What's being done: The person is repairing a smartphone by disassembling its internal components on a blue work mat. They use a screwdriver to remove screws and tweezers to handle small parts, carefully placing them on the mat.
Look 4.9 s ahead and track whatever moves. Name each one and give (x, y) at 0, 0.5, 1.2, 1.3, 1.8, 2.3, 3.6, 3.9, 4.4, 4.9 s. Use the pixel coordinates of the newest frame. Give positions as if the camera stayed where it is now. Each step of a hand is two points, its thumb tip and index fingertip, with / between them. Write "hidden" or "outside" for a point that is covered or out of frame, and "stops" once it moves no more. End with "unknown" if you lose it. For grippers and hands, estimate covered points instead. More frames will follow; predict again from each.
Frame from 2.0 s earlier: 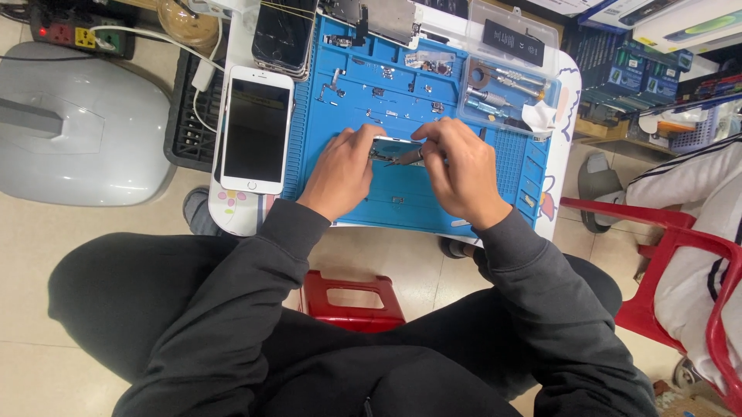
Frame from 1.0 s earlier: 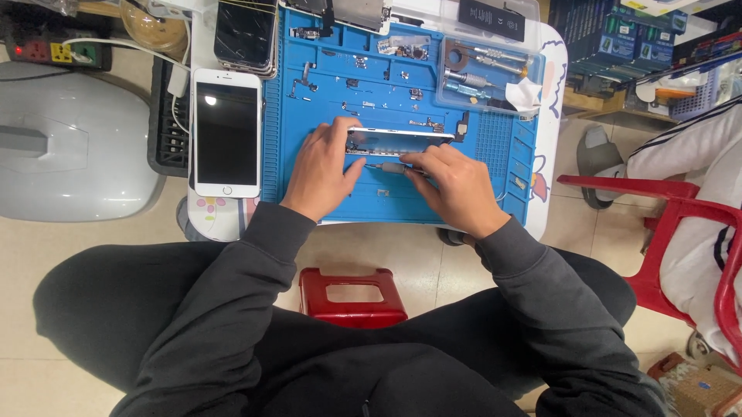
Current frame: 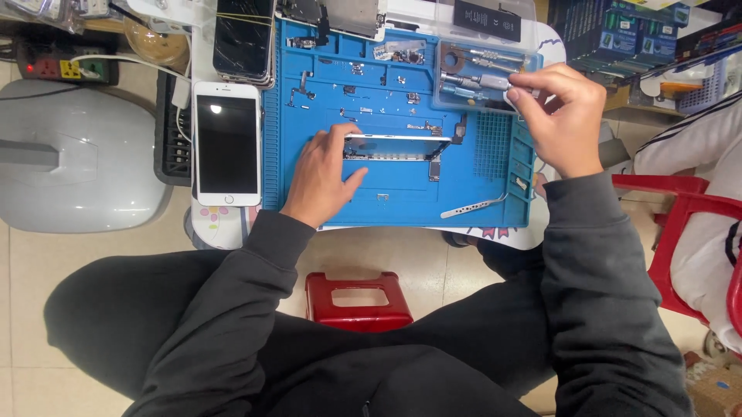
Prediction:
silver precision screwdriver: (494, 82) (493, 72) (471, 82) stops
metal tweezers: (473, 207) (473, 207) (473, 207) (505, 208) (531, 186) (441, 193) (379, 178) (383, 179) (390, 182) (487, 172)
left hand: (365, 172)/(357, 135) (366, 173)/(356, 135) (359, 171)/(357, 135) (360, 170)/(357, 135) (356, 165)/(357, 132) (351, 161)/(359, 135) stops
right hand: (509, 86)/(510, 79) (509, 81)/(506, 73) (499, 202)/(492, 189) (497, 207)/(488, 194) (483, 192)/(481, 181) (416, 192)/(413, 175) (381, 172)/(385, 171) (381, 171)/(384, 171) (381, 174)/(384, 173) (452, 154)/(456, 159)

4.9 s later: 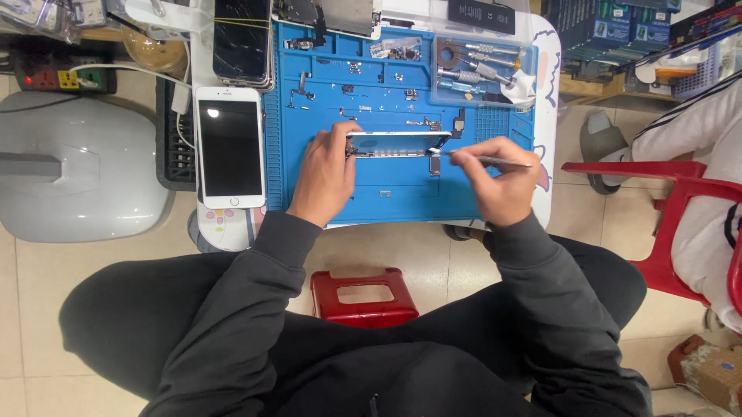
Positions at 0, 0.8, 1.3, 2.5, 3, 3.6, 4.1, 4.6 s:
silver phone housing: (397, 144) (394, 141) (395, 142) (393, 141) (380, 142) (384, 143) (380, 142) (391, 142)
metal tweezers: (489, 160) (518, 146) (524, 144) (398, 157) (415, 131) (325, 79) (340, 74) (414, 155)
right hand: (451, 148)/(456, 152) (496, 136)/(497, 143) (493, 126)/(496, 135) (381, 150)/(382, 152) (380, 127)/(386, 129) (306, 88)/(322, 110) (313, 77)/(318, 93) (396, 155)/(403, 153)

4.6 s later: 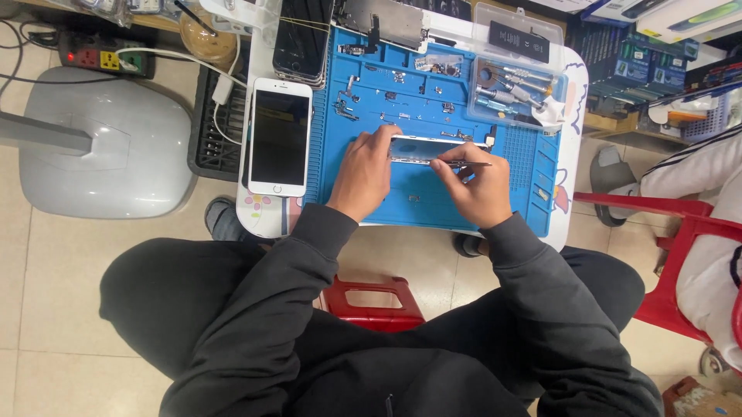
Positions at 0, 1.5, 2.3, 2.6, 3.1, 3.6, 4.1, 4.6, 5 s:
metal tweezers: (452, 163) (459, 153) (366, 90) (370, 90) (372, 86) (448, 101) (517, 164) (522, 166) (521, 181)
left hand: (383, 159)/(398, 136) (386, 161)/(399, 138) (393, 154)/(398, 136) (393, 156)/(398, 140) (390, 156)/(397, 140) (388, 159)/(403, 135) (388, 160)/(399, 134) (399, 153)/(403, 121) (420, 151)/(409, 122)
right hand: (434, 162)/(441, 160) (425, 148)/(430, 150) (349, 101)/(361, 109) (357, 102)/(374, 114) (361, 97)/(383, 113) (424, 91)/(414, 91) (496, 148)/(497, 145) (499, 144)/(503, 146) (487, 162)/(499, 156)

